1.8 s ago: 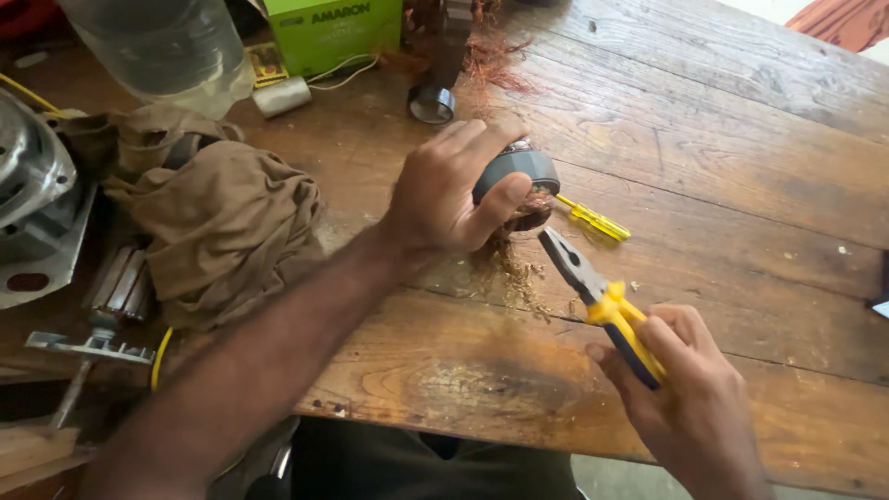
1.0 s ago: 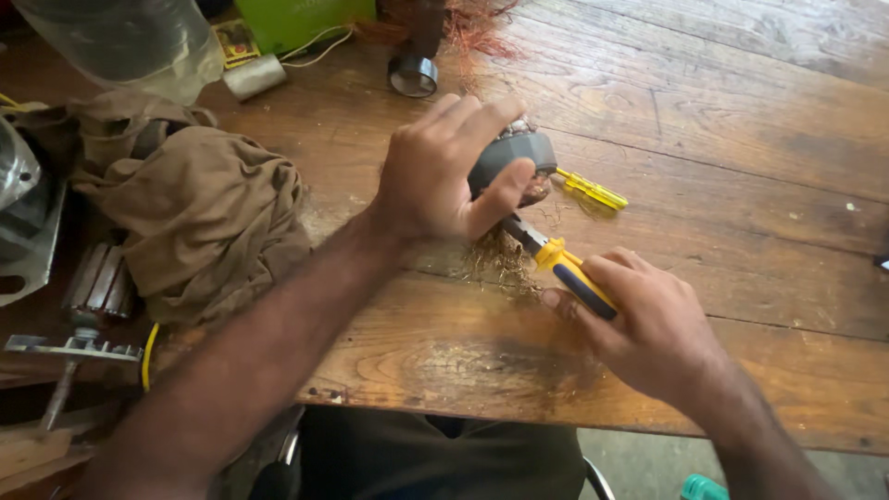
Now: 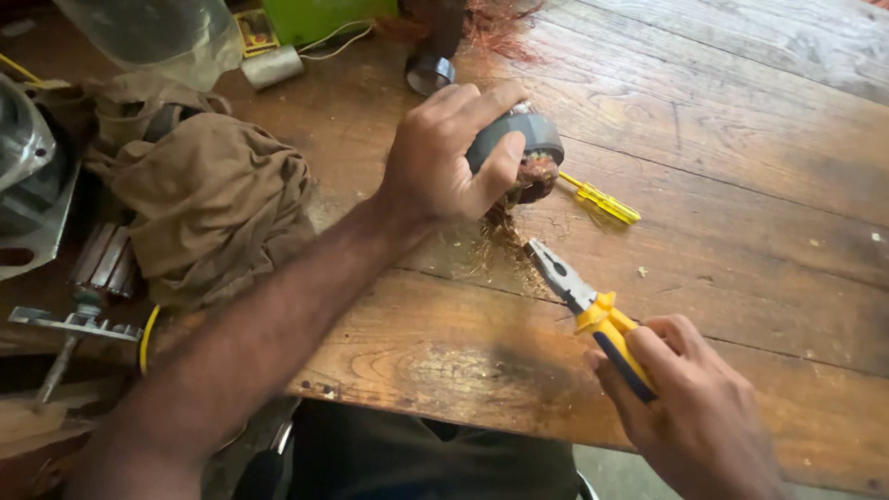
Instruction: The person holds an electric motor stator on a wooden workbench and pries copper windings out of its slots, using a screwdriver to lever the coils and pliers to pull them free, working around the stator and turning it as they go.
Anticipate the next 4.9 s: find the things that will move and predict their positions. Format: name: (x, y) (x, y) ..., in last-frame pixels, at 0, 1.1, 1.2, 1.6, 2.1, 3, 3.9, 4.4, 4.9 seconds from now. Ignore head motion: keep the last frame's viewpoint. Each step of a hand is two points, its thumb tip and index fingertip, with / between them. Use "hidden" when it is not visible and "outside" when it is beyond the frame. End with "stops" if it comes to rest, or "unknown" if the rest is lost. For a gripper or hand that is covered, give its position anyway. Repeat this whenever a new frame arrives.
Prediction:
motor stator with copper windings: (517, 153) (512, 169) (513, 168) (511, 176) (519, 182) (532, 165) (536, 146) stops
yellow-handled pliers: (597, 314) (555, 258) (547, 250) (527, 242) (535, 259) (603, 338) (693, 290) stops
left hand: (511, 140)/(514, 90) (506, 151)/(506, 107) (508, 152)/(508, 106) (505, 157)/(509, 113) (509, 168)/(516, 117) (524, 163)/(537, 104) (522, 128)/(534, 93) (516, 124)/(520, 94) (509, 127)/(526, 100)
right hand: (596, 360)/(617, 336) (569, 319)/(577, 277) (565, 314)/(571, 275) (542, 302)/(553, 266) (543, 312)/(561, 300) (622, 404)/(662, 387) (655, 409)/(691, 395) (549, 380)/(599, 362) (530, 195)/(545, 187)

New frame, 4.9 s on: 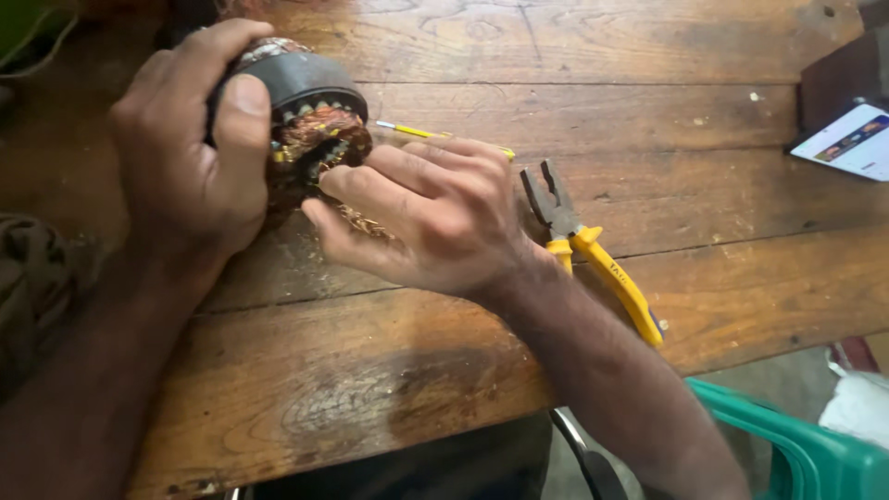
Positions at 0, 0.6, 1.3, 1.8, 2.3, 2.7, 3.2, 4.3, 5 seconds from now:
motor stator with copper windings: (294, 114) (322, 83) (324, 99) (316, 95) (309, 98) (295, 109) (299, 125) (305, 101) (297, 104)
small yellow screwdriver: (433, 136) (433, 136) (433, 136) (433, 136) (433, 136) (433, 136) (433, 136) (459, 82) (415, 182)
left hand: (234, 103)/(255, 50) (268, 63)/(278, 36) (278, 73)/(282, 47) (279, 60)/(282, 23) (274, 63)/(270, 26) (266, 65)/(264, 22) (270, 84)/(263, 33) (314, 90)/(286, 37) (283, 73)/(267, 47)
right hand: (309, 201)/(331, 180) (351, 215)/(351, 166) (362, 222)/(347, 177) (352, 226)/(363, 172) (368, 223)/(361, 201) (384, 164)/(373, 143) (411, 129)/(402, 68) (452, 95)/(463, 88) (372, 190)/(381, 169)

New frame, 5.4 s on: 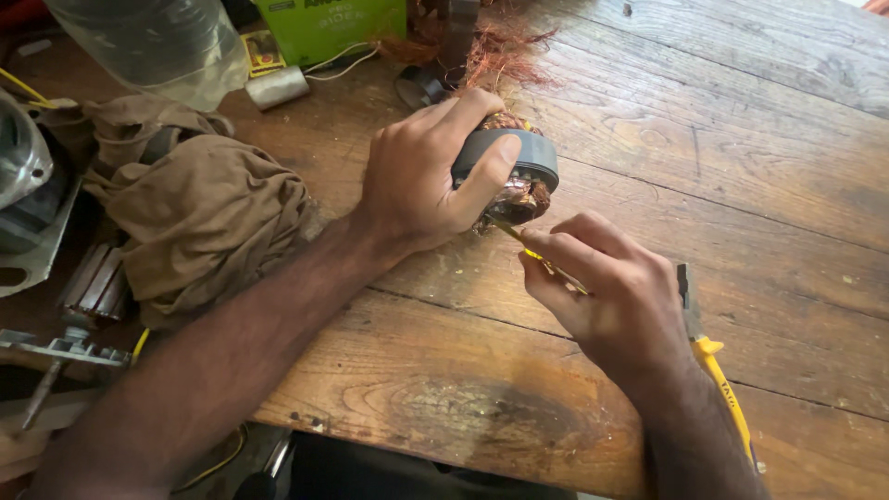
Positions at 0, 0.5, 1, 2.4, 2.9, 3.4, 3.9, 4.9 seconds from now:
motor stator with copper windings: (508, 167) (520, 168) (533, 175) (517, 164) (528, 173) (532, 169) (542, 171) (531, 163)
small yellow screwdriver: (538, 253) (520, 231) (562, 253) (553, 249) (557, 256) (581, 259) (562, 259) (572, 247)
left hand: (509, 144)/(493, 120) (513, 141)/(508, 114) (520, 146)/(519, 117) (509, 136)/(500, 120) (516, 144)/(509, 122) (505, 130)/(510, 120) (521, 129)/(520, 119) (520, 137)/(514, 115)
right hand: (527, 266)/(522, 236) (531, 269)/(528, 254) (546, 256)/(550, 237) (533, 247)/(536, 223) (533, 262)/(529, 237) (546, 245)/(542, 225) (546, 263)/(541, 240) (551, 249)/(549, 223)

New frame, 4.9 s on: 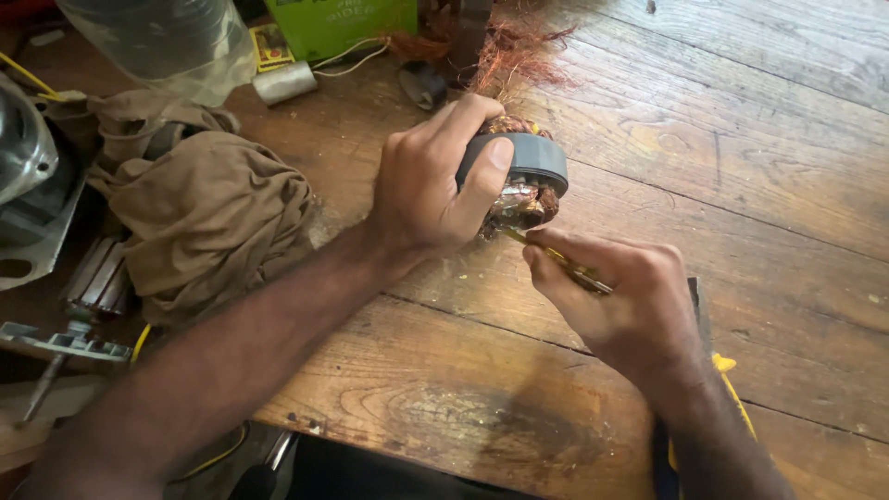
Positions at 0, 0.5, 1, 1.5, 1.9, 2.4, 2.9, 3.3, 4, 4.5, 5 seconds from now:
motor stator with copper windings: (515, 171) (514, 166) (519, 168) (531, 159) (525, 186) (525, 178) (531, 178) (535, 181) (535, 184) (548, 191) (548, 188)
small yellow screwdriver: (560, 260) (562, 254) (551, 261) (548, 251) (561, 269) (543, 269) (554, 272) (554, 274) (540, 264) (589, 258) (553, 287)
left hand: (502, 143)/(499, 118) (501, 140)/(494, 113) (504, 141)/(499, 114) (509, 128)/(508, 110) (512, 153)/(506, 137) (520, 156)/(514, 132) (524, 144)/(514, 136) (526, 143)/(519, 132) (529, 150)/(514, 140) (542, 163)/(528, 141) (545, 164)/(528, 139)
right hand: (536, 262)/(536, 234) (536, 254)/(536, 226) (533, 270)/(528, 242) (529, 250)/(540, 256) (544, 271)/(544, 243) (528, 276)/(527, 243) (530, 272)/(528, 249) (529, 269)/(534, 242) (536, 275)/(541, 254) (569, 262)/(574, 249) (530, 280)/(536, 256)

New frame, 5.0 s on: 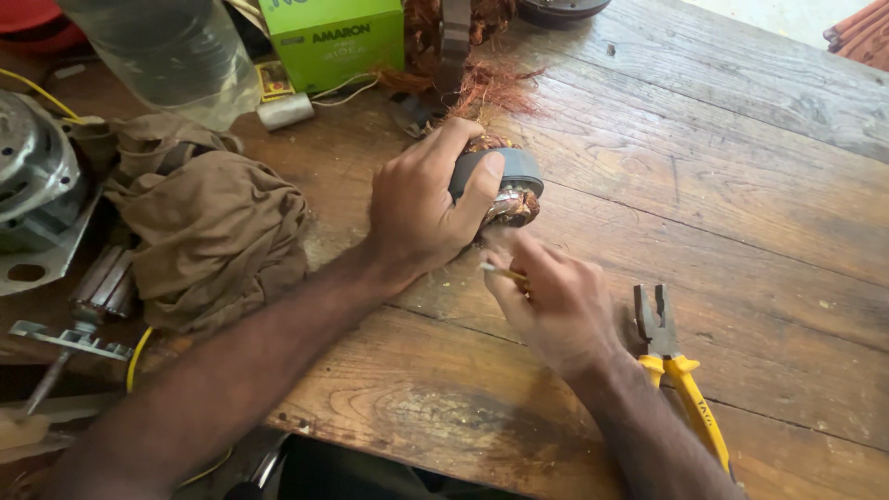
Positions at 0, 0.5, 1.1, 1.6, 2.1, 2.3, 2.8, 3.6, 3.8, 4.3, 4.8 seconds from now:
motor stator with copper windings: (499, 181) (494, 185) (499, 188) (503, 191) (503, 188) (501, 191) (500, 188) (515, 197) (515, 196) (512, 200) (521, 206)
small yellow screwdriver: (513, 276) (491, 290) (514, 268) (504, 261) (524, 261) (531, 273) (515, 264) (504, 267) (499, 263) (485, 282) (487, 280)
left hand: (493, 158)/(481, 139) (490, 158)/(477, 141) (499, 163)/(485, 138) (512, 175)/(491, 145) (509, 173)/(489, 159) (507, 177)/(487, 160) (506, 173)/(489, 153) (507, 178)/(495, 163) (509, 178)/(495, 163) (511, 182)/(494, 166) (523, 184)/(509, 167)
right hand: (491, 270)/(497, 249) (483, 295)/(486, 274) (487, 264)/(505, 231) (496, 259)/(511, 259) (508, 249)/(508, 237) (507, 264)/(507, 232) (499, 259)/(499, 242) (506, 267)/(509, 240) (512, 263)/(504, 237) (503, 254)/(502, 250) (508, 259)/(503, 257)

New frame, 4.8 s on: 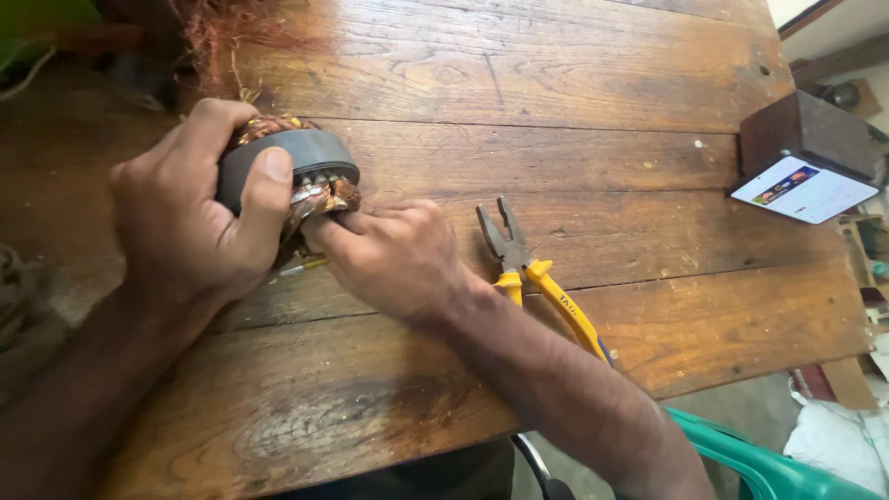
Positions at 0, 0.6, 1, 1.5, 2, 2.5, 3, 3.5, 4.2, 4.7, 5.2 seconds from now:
motor stator with copper windings: (293, 174) (237, 207) (230, 201) (237, 202) (249, 193) (264, 180) (271, 192) (272, 201) (283, 207) stops
small yellow screwdriver: (310, 264) (539, 261) (681, 259) (848, 257) (480, 334) (335, 286) (335, 279) (329, 280) (331, 282) (339, 299) (331, 304)
left hand: (277, 147)/(260, 127) (223, 183)/(193, 146) (220, 181)/(193, 162) (222, 181)/(197, 155) (235, 170)/(213, 138) (261, 166)/(235, 139) (259, 165)/(283, 183) (262, 159)/(289, 180) (275, 170)/(311, 194) (268, 171)/(305, 204) (267, 173)/(292, 222)
right hand: (326, 232)/(320, 231) (775, 200)/(767, 180) (844, 225)/(883, 171) (864, 229)/(882, 191) (440, 254)/(446, 234) (300, 259)/(313, 230) (320, 251)/(301, 222) (319, 246)/(307, 227) (321, 243)/(326, 233) (311, 265)/(324, 255) (304, 285)/(292, 259)

